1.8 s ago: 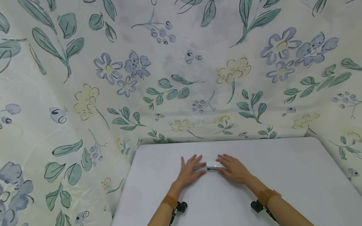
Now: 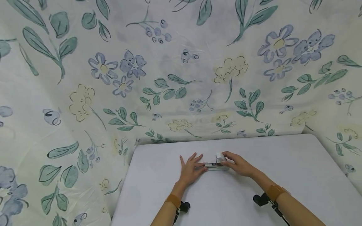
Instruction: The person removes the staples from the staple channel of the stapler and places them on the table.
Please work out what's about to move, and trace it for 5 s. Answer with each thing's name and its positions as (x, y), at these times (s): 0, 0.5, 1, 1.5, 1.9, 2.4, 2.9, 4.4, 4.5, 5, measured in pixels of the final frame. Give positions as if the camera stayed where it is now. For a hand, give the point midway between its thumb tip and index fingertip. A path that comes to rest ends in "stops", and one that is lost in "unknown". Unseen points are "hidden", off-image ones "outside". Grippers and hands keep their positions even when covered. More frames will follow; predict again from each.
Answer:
white stapler: (216, 165) (223, 165) (226, 165) (221, 166) (216, 166) (215, 166) (216, 166) (225, 166) stops
silver strip of staples: hidden (217, 164) (217, 164) (217, 164) hidden hidden hidden (226, 162) (230, 170) (237, 178)
right hand: (209, 158) (225, 160) (229, 163) (212, 162) (207, 163) (206, 163) (204, 164) (219, 160) (223, 167) (230, 177)

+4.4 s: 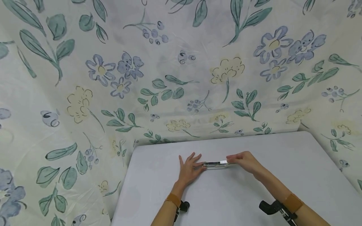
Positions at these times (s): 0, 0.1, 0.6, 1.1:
silver strip of staples: (223, 162) (227, 170) (235, 178) (236, 178)
right hand: (217, 160) (221, 167) (228, 176) (230, 177)

